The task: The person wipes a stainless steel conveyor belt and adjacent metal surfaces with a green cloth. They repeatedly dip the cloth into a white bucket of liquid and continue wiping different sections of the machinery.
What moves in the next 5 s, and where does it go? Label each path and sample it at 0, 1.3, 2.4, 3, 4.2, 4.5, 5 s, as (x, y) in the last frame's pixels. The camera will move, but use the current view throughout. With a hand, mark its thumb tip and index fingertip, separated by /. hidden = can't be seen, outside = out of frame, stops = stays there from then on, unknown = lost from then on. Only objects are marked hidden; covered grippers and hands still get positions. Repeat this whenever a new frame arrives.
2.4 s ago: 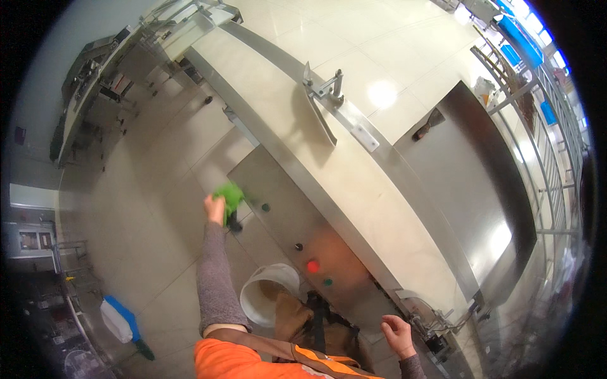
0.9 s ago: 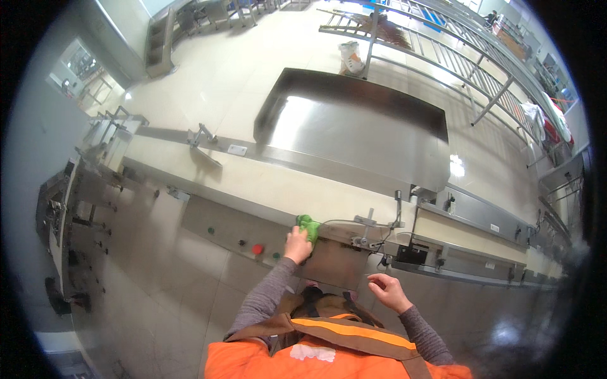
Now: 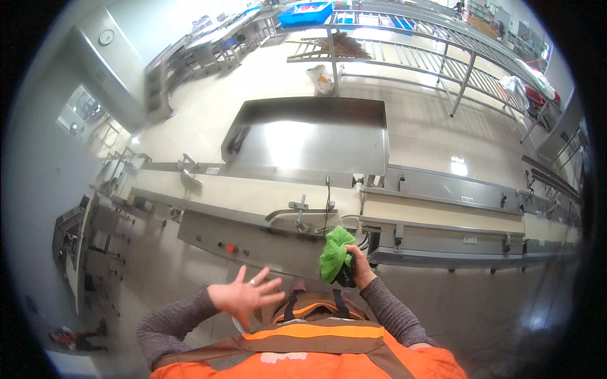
green and dark grey cloth: (337, 256) (244, 195) (228, 181) (230, 194) (272, 123) (296, 117) (382, 127)
left hand: (248, 329)/(283, 293) (146, 250)/(161, 245) (212, 209)/(211, 212) (211, 211)/(210, 214) (204, 218)/(204, 221) (200, 222)/(198, 225) (200, 220)/(199, 223)
right hand: (347, 246)/(338, 245) (251, 192)/(252, 174) (231, 191)/(222, 183) (226, 201)/(217, 198) (263, 125)/(261, 117) (293, 122)/(289, 115) (379, 135)/(384, 128)

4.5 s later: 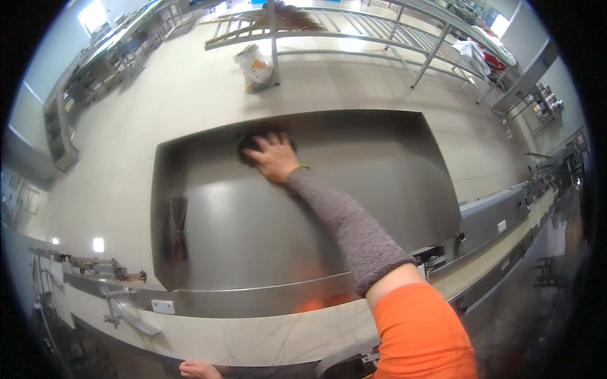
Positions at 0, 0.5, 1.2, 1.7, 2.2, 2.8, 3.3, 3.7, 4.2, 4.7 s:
green and dark grey cloth: (266, 152) (407, 148) (269, 257) (382, 233) (288, 280) (350, 306) (224, 311) (347, 314) (250, 339) (360, 328)
left hand: (185, 361)/(185, 363) (184, 358)/(184, 360) (182, 354)/(182, 356) (183, 351)/(181, 353) (181, 351)/(180, 353) (186, 350)/(186, 353) (186, 348)/(188, 352) (187, 348)/(189, 352) (184, 349)/(185, 352) (263, 341)/(256, 331)
right hand: (262, 162)/(250, 149) (403, 159)/(410, 148) (288, 261)/(272, 257) (393, 245)/(384, 229) (300, 289)/(283, 294) (351, 321)/(340, 325) (222, 325)/(211, 321) (359, 316)/(350, 324) (260, 346)/(250, 347) (359, 331)/(344, 326)

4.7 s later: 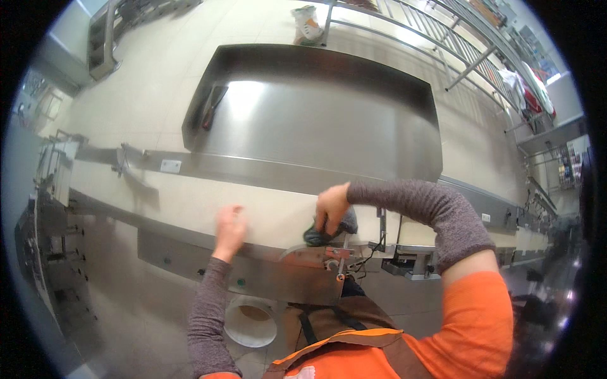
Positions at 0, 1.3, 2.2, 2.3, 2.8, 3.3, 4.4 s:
green and dark grey cloth: (331, 228) (374, 230) (449, 227) (434, 226) (435, 202) (439, 196) (476, 196)
left hand: (243, 219)/(240, 208) (365, 214)/(369, 216) (302, 266)/(307, 248) (364, 276)/(367, 263) (385, 310)/(383, 293) (388, 323)/(383, 313) (407, 262)/(399, 264)
right hand: (329, 228)/(317, 224) (384, 241)/(380, 229) (438, 237)/(453, 226) (427, 239)/(436, 226) (447, 206)/(447, 201) (435, 211)/(439, 199) (475, 208)/(479, 197)

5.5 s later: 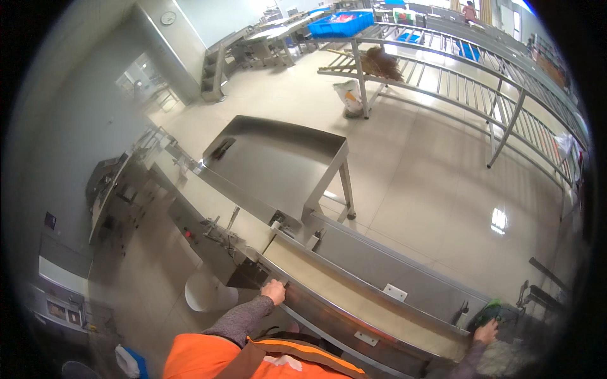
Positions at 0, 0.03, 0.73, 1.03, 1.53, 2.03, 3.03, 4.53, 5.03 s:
green and dark grey cloth: (487, 317) (485, 317) (438, 327) (408, 311) (350, 277) (328, 267) (310, 295) (358, 341) (376, 342)
left hand: (284, 291)/(280, 288) (285, 290)/(280, 287) (291, 287)/(290, 284) (298, 288)/(295, 286) (248, 321)/(246, 323) (243, 330)/(244, 335) (239, 338)/(239, 345) (280, 320)/(288, 299) unknown
right hand: (485, 330)/(494, 319) (483, 329)/(493, 318) (433, 341)/(443, 327) (409, 318)/(423, 304) (346, 285)/(356, 271) (329, 276)/(330, 260) (308, 306)/(305, 293) (354, 354)/(357, 346) (366, 354)/(372, 347)

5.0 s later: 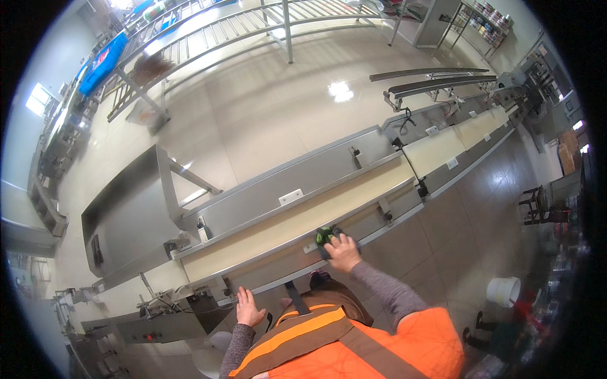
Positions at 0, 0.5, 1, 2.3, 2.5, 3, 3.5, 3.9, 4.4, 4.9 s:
green and dark grey cloth: (329, 241) (409, 194) (390, 220) (173, 305) (186, 293) (180, 302) (184, 298) (171, 302) (366, 303) (461, 328)
white plastic bucket: (212, 353) (212, 353) (212, 353) (212, 353) (212, 353) (212, 353) (216, 361) (211, 369) (256, 368) (333, 326)
right hand: (335, 255)/(331, 246) (399, 204)/(410, 197) (383, 233)/(389, 221) (182, 306)/(168, 301) (188, 298)/(182, 286) (180, 304)/(167, 292) (182, 300)/(177, 291) (180, 305)/(180, 302) (370, 313)/(365, 306) (461, 326)/(467, 317)

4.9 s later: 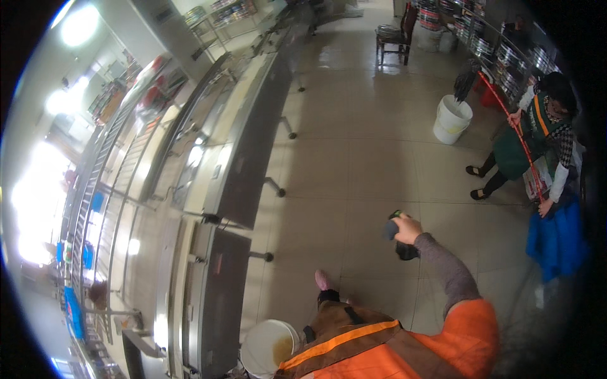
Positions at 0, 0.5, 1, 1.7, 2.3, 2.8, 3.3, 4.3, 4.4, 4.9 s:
green and dark grey cloth: (400, 236) (455, 230) (450, 239) (419, 153) (258, 156) (215, 218) (223, 192) (191, 189) (197, 174) (198, 179)
white plastic bucket: (269, 349) (303, 217) (344, 157) (375, 117) stops
left hand: (284, 350)/(283, 349) (298, 238)/(298, 240) (342, 169)/(344, 170) (335, 149)/(324, 152) (252, 168)/(254, 167) (221, 207)/(212, 219) (234, 188)/(219, 191) (196, 180)/(185, 185) (206, 166)/(194, 167) (204, 179)/(192, 179)
right hand: (396, 235)/(393, 221) (453, 228)/(456, 216) (448, 237)/(453, 236) (418, 155)/(419, 150) (278, 142)/(259, 140) (290, 123)/(287, 124) (250, 121)/(245, 122) (265, 126)/(251, 125) (263, 127)/(250, 126) (258, 130)/(247, 129)

